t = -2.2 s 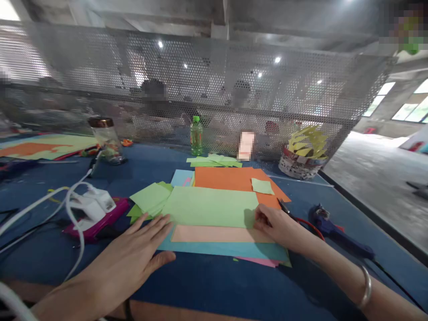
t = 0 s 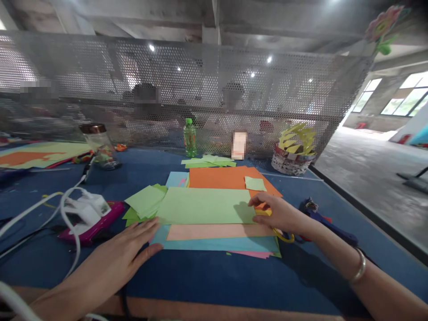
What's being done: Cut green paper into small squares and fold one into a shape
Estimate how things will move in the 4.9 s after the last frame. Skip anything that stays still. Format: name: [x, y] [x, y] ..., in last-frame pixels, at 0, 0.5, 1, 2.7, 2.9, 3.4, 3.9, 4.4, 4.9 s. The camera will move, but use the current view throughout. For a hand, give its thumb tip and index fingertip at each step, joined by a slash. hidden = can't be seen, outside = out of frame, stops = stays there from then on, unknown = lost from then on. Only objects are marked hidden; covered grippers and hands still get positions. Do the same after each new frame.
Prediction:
large light green paper sheet: [206, 206] [207, 205] [208, 204] [221, 197] [219, 206] [216, 214] stops
left hand: [158, 248]/[162, 224] [159, 247]/[163, 226] [177, 223]/[193, 205] [183, 185]/[179, 187] [179, 187]/[175, 187] [214, 248]/[217, 212] [216, 244]/[217, 213] [213, 234]/[221, 213] [204, 236]/[225, 216]
right hand: [255, 218]/[251, 207] [250, 224]/[238, 210] [255, 223]/[237, 208] [264, 184]/[261, 185] [262, 188]/[260, 190] [257, 199]/[257, 187] [253, 238]/[236, 216] [262, 237]/[240, 210] [264, 234]/[241, 216]

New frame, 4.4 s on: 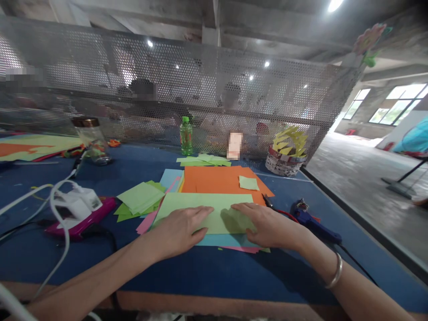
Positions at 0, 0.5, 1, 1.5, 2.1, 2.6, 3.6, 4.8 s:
large light green paper sheet: [208, 212] [207, 212] [208, 211] [215, 203] [215, 204] [206, 203] stops
left hand: [205, 230]/[214, 210] [197, 232]/[218, 213] [210, 232]/[215, 212] [199, 205]/[192, 209] [203, 207]/[199, 201] [211, 221]/[232, 213] unknown
right hand: [252, 233]/[232, 207] [255, 230]/[233, 213] [250, 228]/[235, 214] [244, 200]/[254, 208] [243, 204]/[249, 206] [243, 206]/[249, 206] [243, 206]/[250, 206] [236, 211]/[239, 214]

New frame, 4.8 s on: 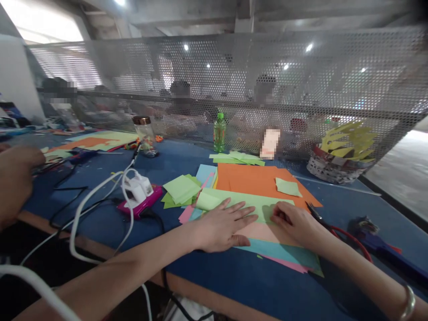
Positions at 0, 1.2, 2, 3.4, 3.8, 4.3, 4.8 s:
left hand: [252, 244]/[260, 217] [229, 224]/[248, 211] [223, 240]/[233, 212] [229, 249]/[227, 215] [215, 247]/[216, 211] [215, 243]/[214, 211] [207, 239]/[203, 211]
right hand: [275, 216]/[279, 221] [275, 217]/[279, 222] [275, 217]/[278, 221] [274, 218]/[288, 218] [290, 222]/[302, 219] [297, 223]/[305, 221] [298, 225]/[306, 221]

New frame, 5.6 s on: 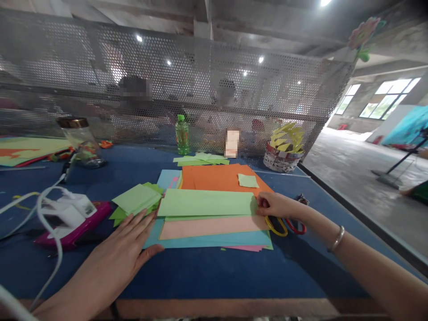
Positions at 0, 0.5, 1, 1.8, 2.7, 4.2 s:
large light green paper sheet: [209, 204] [210, 204] [211, 205] [219, 159] [233, 182] [229, 196]
left hand: [163, 248]/[160, 216] [183, 248]/[184, 214] [180, 245]/[184, 215] [237, 216]/[233, 221] [213, 180]/[229, 188] [217, 188]/[211, 178]
right hand: [258, 213]/[262, 208] [257, 213]/[262, 208] [257, 200]/[254, 197] [247, 175]/[244, 176] [249, 181]/[242, 181] [247, 182]/[252, 179]

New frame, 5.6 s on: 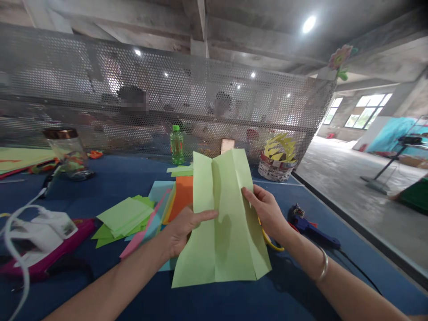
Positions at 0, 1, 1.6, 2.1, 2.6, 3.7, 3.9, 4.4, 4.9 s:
large light green paper sheet: [223, 217] [203, 197] [193, 185] [179, 178] [184, 182] [191, 183] [191, 183] [191, 182] [178, 174]
scissors with yellow and red handles: [272, 236] [272, 226] [276, 210] [250, 226] [246, 219] [243, 221] [243, 221] [243, 222] [246, 225]
left hand: [221, 215]/[222, 208] [204, 199]/[201, 189] [194, 190]/[190, 182] [179, 180]/[174, 173] [184, 183]/[181, 176] [190, 186]/[187, 177] [190, 186]/[187, 178] [191, 186]/[187, 177] [183, 180]/[177, 173]
right hand: [243, 189]/[241, 194] [270, 224]/[271, 222] [268, 220]/[267, 200] [243, 232]/[243, 235] [239, 218]/[240, 228] [234, 216]/[237, 222] [235, 217]/[236, 223] [234, 217]/[234, 223] [234, 224]/[237, 224]

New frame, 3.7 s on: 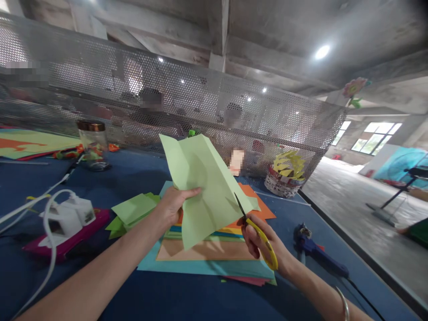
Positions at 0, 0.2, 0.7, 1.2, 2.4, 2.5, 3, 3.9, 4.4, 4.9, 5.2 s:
large light green paper sheet: [205, 187] [205, 187] [205, 186] [194, 177] [220, 192] [218, 190] [218, 191] [178, 161] [184, 164] [192, 175] [192, 177]
scissors with yellow and red handles: [255, 232] [255, 232] [254, 233] [257, 237] [255, 209] [254, 209] [253, 211] [241, 249] stops
left hand: [205, 190]/[201, 182] [205, 191]/[201, 182] [206, 191]/[201, 182] [199, 184]/[193, 176] [223, 215]/[223, 205] [225, 216]/[224, 205] [229, 219]/[226, 207] [200, 183]/[201, 182] [205, 188]/[205, 185] [212, 193]/[212, 190] [213, 194]/[213, 191]
right hand: [247, 226]/[247, 232] [248, 227]/[246, 233] [246, 227]/[243, 233] [246, 234]/[247, 234] [235, 209]/[245, 201] [233, 209]/[243, 201] [231, 210]/[242, 201] [226, 243]/[220, 252] [227, 242]/[223, 252] [226, 234]/[226, 225] [227, 235]/[226, 218]

